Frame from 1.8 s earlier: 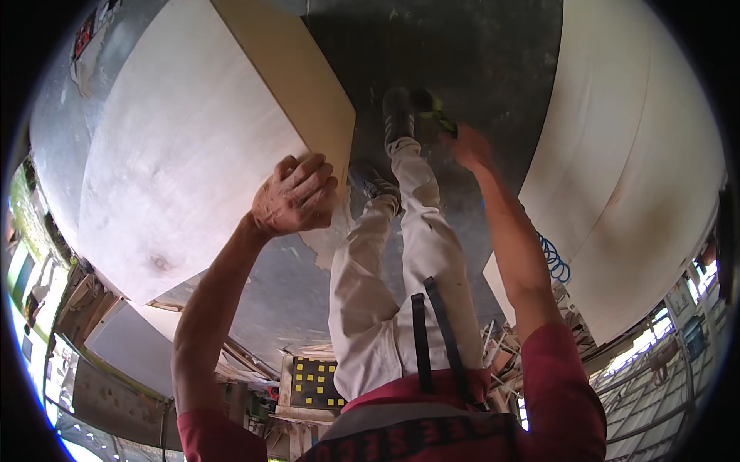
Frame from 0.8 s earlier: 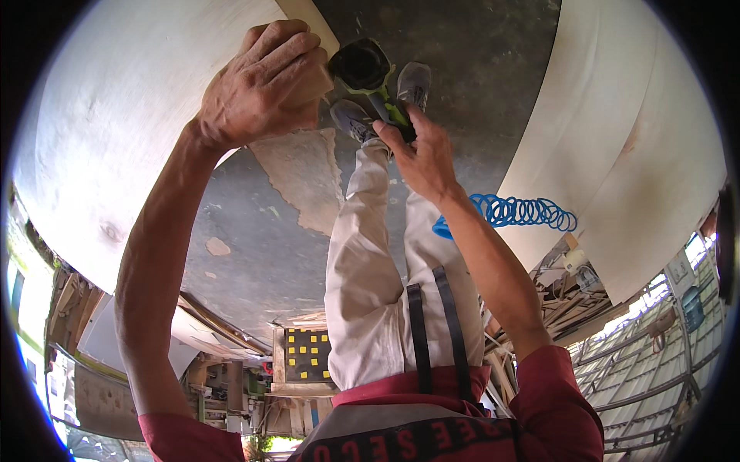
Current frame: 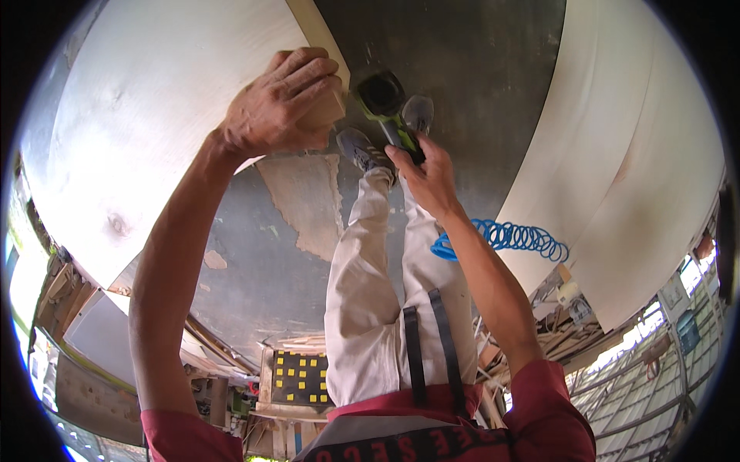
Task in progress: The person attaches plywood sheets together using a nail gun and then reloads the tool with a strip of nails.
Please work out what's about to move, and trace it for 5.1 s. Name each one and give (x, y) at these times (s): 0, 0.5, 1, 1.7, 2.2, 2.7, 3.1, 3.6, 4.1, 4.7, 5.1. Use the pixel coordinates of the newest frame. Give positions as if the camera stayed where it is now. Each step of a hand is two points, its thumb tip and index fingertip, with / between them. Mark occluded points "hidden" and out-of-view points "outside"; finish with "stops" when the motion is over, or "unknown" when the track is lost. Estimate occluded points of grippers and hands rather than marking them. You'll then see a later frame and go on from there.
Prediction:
green pneumatic nail gun with blue coiled hose: (387, 109) (451, 140) (448, 155) (413, 91) (378, 104) (435, 154) (401, 182) (395, 179) (398, 179) (391, 171) (401, 175)
left hand: (311, 121)/(335, 84) (289, 129)/(323, 68) (291, 131)/(321, 71) (292, 139)/(324, 81) (293, 143)/(328, 81) (300, 140)/(331, 75) (304, 146)/(334, 89) (307, 146)/(332, 95) (308, 143)/(335, 90) (315, 146)/(341, 91) (319, 147)/(340, 91)
right hand: (390, 150)/(397, 144) (448, 172)/(455, 173) (471, 184)/(480, 167) (408, 130)/(427, 125) (377, 139)/(395, 131) (460, 186)/(451, 114) (467, 212)/(417, 132) (462, 209)/(414, 138) (461, 209)/(421, 140) (453, 206)/(416, 131) (453, 213)/(425, 139)

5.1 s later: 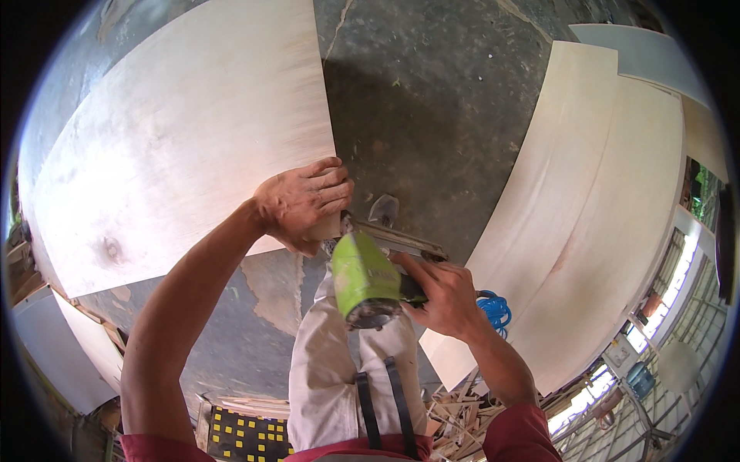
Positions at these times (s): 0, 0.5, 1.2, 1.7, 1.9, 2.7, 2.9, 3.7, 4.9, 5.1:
green pneumatic nail gun with blue coiled hose: (375, 273) (450, 281) (458, 258) (460, 227) (460, 217) (435, 14) outside outside outside outside
left hand: (316, 241)/(343, 204) (330, 235)/(350, 183) (287, 19)/outside (294, 20)/outside (301, 21)/outside (315, 14)/outside (324, 13)/outside (329, 11)/outside (327, 16)/outside (326, 14)/outside
right hand: (407, 301)/(396, 251) (452, 305)/(464, 280) (463, 284)/(469, 268) (466, 253)/(472, 242) (466, 243)/(473, 235) (450, 50)/(456, 58) outside/(413, 2) outside (397, 2)/(399, 3) (421, 11)/(420, 13)

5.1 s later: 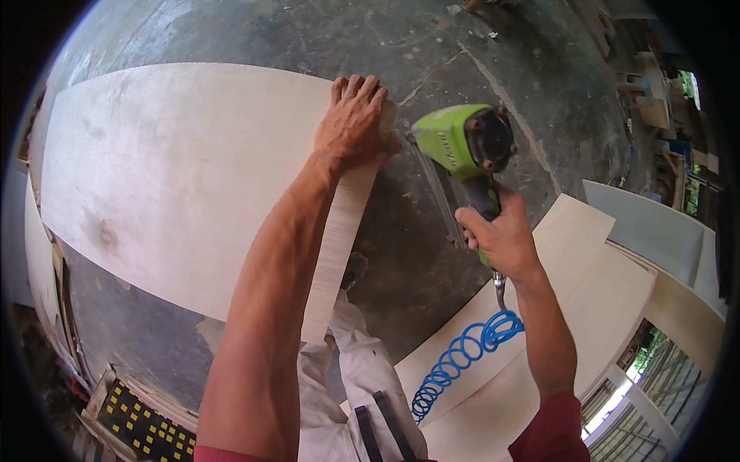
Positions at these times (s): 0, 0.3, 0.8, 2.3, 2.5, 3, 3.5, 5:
green pneumatic nail gun with blue coiled hose: (466, 159) (476, 209) (448, 185) (442, 204) (435, 206) (427, 208) (427, 219) (404, 272)
left hand: (388, 142)/(383, 94) (376, 169)/(366, 114) (354, 250)/(339, 202) (361, 247)/(354, 206) (361, 248)/(353, 207) (362, 248)/(354, 206) (361, 248)/(354, 206) (366, 242)/(336, 198)
right hand: (462, 210)/(460, 201) (472, 255)/(472, 246) (451, 236)/(452, 227) (450, 243)/(451, 230) (446, 245)/(445, 230) (443, 246)/(442, 224) (439, 257)/(438, 230) (419, 303)/(418, 262)

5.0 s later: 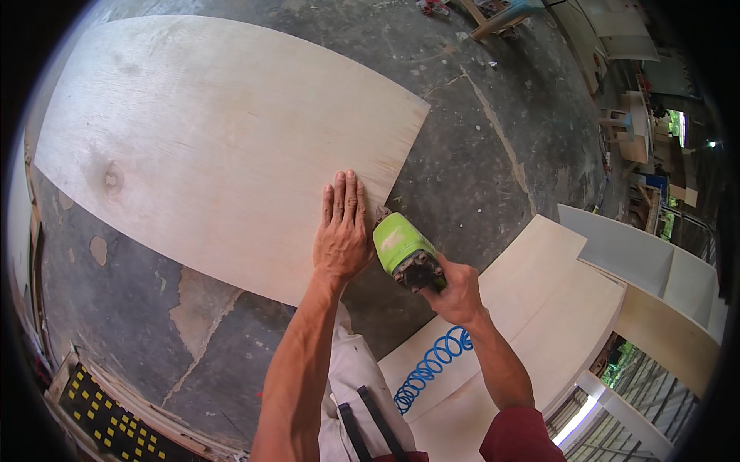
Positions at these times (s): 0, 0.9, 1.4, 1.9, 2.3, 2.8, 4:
green pneumatic nail gun with blue coiled hose: (409, 255) (408, 282) (385, 299) (385, 306) (380, 311) (382, 354) (223, 396)
left hand: (376, 225)/(356, 180) (373, 229)/(361, 181) (303, 247)/(301, 211) unknown
right hand: (421, 286)/(425, 246) (412, 312)/(419, 275) (394, 325)/(401, 291) (394, 331)/(401, 296) (392, 334)/(398, 301) (382, 375)/(395, 348) (214, 408)/(227, 408)

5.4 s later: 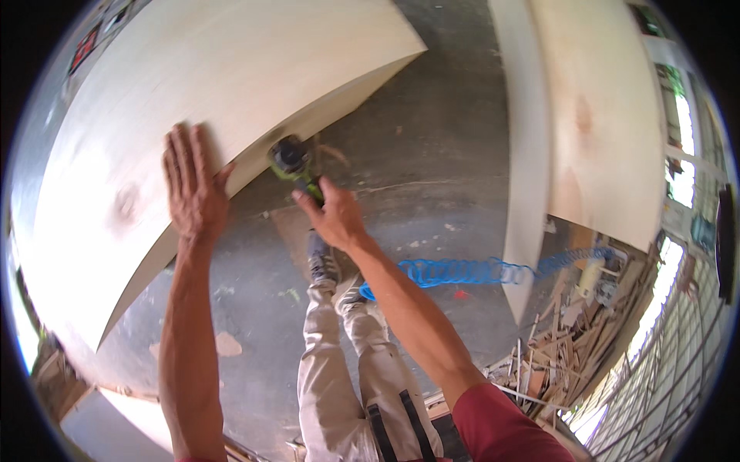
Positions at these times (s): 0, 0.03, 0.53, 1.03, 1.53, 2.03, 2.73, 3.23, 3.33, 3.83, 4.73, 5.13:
green pneumatic nail gun with blue coiled hose: (296, 165) (296, 168) (416, 222) (481, 173) (485, 53) (476, 49) (467, 55) (460, 53) (458, 53) (446, 62) (423, 66) (406, 70)
right hand: (296, 194)/(314, 191) (298, 196)/(317, 192) (415, 242)/(429, 238) (464, 205)/(462, 187) (476, 83)/(473, 79) (468, 80)/(468, 77) (460, 89)/(455, 79) (453, 91)/(448, 81) (452, 91)/(448, 80) (440, 103)/(436, 93) (420, 112)/(417, 106) (403, 122)/(398, 107)

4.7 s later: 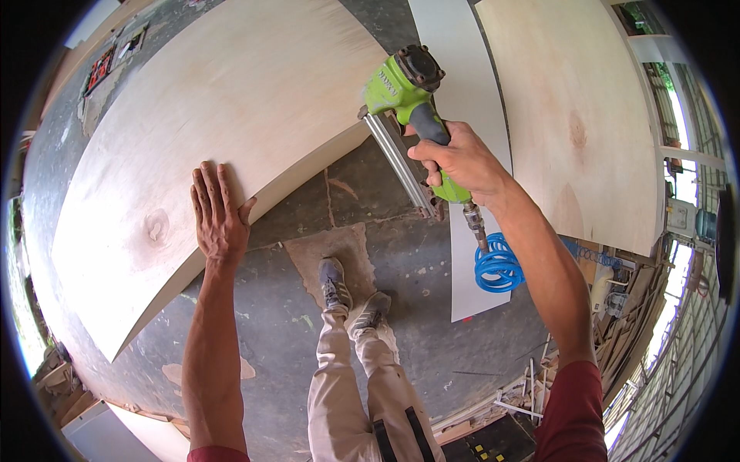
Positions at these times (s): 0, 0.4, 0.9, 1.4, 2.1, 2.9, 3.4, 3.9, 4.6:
green pneumatic nail gun with blue coiled hose: (412, 110) (397, 115) (382, 123) (343, 138) (314, 155) (366, 273) (303, 316) (227, 299) (223, 290)
right hand: (410, 151)/(409, 145) (396, 161)/(393, 147) (385, 171)/(383, 168) (353, 190)/(366, 192) (329, 203)/(343, 206) (361, 299)/(368, 296) (304, 338)/(313, 321) (226, 321)/(239, 300) (218, 312)/(232, 292)

